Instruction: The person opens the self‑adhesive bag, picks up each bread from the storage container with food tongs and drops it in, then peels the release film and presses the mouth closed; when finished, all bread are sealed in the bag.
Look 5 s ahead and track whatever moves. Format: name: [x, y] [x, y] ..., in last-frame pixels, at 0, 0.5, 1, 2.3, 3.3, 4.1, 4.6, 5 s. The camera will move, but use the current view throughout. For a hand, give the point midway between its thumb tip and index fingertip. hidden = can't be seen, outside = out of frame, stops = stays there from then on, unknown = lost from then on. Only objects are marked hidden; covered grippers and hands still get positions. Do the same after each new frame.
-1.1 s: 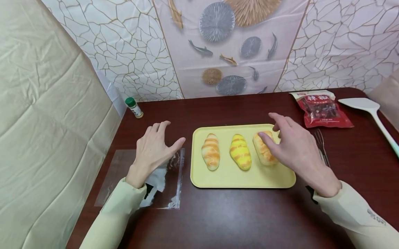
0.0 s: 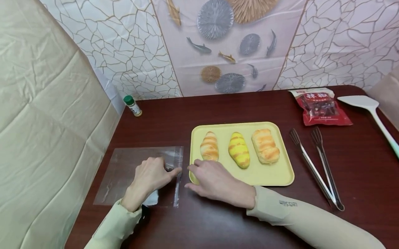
clear plastic self-adhesive bag: [140, 175] [140, 176] [140, 176] [142, 174] [144, 175] [147, 173] stops
left hand: [175, 173] [173, 177] [171, 179] [173, 174] [168, 171] [168, 166] [171, 165] [172, 164]
right hand: [193, 178] [184, 182] [182, 182] [184, 182] [181, 183] [185, 176] [230, 159] [289, 155]

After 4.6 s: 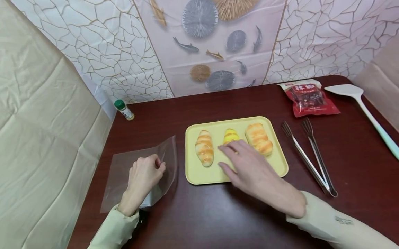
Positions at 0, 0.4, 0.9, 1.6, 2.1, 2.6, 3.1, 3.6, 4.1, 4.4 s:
metal food tongs: [311, 156] [311, 156] [306, 149] [309, 145] [296, 142] [264, 151] [234, 162] [219, 164] [217, 165] [214, 163]
right hand: [223, 156] [280, 147] [316, 158] [323, 157] [311, 157] [283, 172] [256, 183] [241, 179] stops

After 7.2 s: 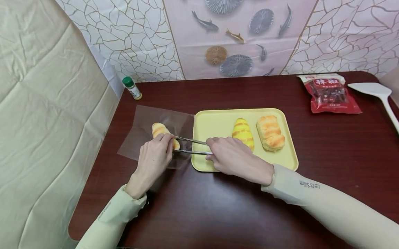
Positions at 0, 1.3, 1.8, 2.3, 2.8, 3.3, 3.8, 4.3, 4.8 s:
clear plastic self-adhesive bag: [158, 136] [150, 141] stops
orange-striped croissant: [164, 135] [142, 135] [138, 134] stops
yellow striped croissant: [243, 135] [243, 135] [243, 135] [243, 135] [243, 135] [243, 135] [242, 135] [241, 134] [217, 135]
metal food tongs: [193, 147] [174, 140] [177, 143] [205, 146] [253, 157] [271, 166] [269, 163] [271, 161] [250, 158]
left hand: [177, 139] [175, 139] [170, 135] [170, 133] [170, 135] stops
right hand: [214, 154] [186, 149] [192, 152] [222, 157] [264, 173] [284, 184] [282, 183] [283, 177] [269, 178]

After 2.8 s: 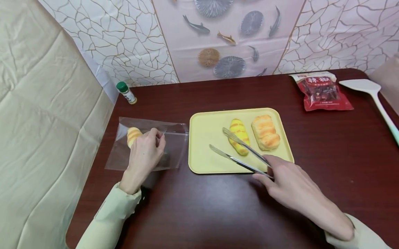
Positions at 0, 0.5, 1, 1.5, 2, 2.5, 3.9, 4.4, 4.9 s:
yellow striped croissant: [239, 137] [239, 137] [237, 136] [236, 134] [212, 137] [177, 142] [139, 131] [141, 127] [141, 127]
metal food tongs: [248, 157] [266, 165] [264, 162] [266, 160] [245, 158] [210, 155] [175, 143] [177, 143] [201, 145]
right hand: [260, 173] [280, 182] [278, 181] [279, 176] [265, 177] [232, 167] [189, 149] [193, 151] [218, 155]

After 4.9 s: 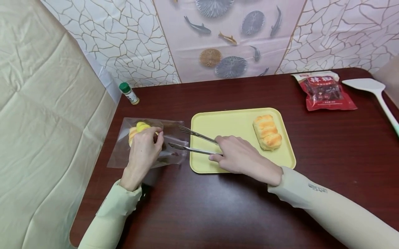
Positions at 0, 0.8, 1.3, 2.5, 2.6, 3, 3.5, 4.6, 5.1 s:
rectangular orange-striped bread: [267, 132] [267, 132] [267, 132] [267, 131] [267, 131] [266, 130] [248, 129] [171, 140] [164, 141]
metal food tongs: [203, 145] [264, 150] [294, 159] [295, 160] [296, 160] [296, 160] [282, 156] [205, 145] [196, 144]
right hand: [219, 154] [277, 167] [307, 178] [309, 178] [310, 179] [307, 175] [294, 170] [227, 155] [218, 151]

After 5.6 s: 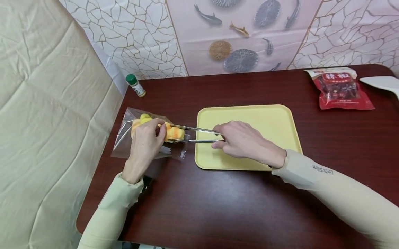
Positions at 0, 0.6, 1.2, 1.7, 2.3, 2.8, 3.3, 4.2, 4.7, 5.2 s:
metal food tongs: [201, 136] [199, 136] [196, 135] [200, 131] [194, 131] [192, 130] [222, 133] [328, 135] [338, 142] [335, 148]
left hand: [168, 125] [165, 124] [160, 121] [153, 118] [164, 120] [163, 120] stops
right hand: [222, 144] [218, 144] [215, 141] [221, 134] [214, 132] [210, 131] [239, 136] [340, 150] [352, 154] [343, 165]

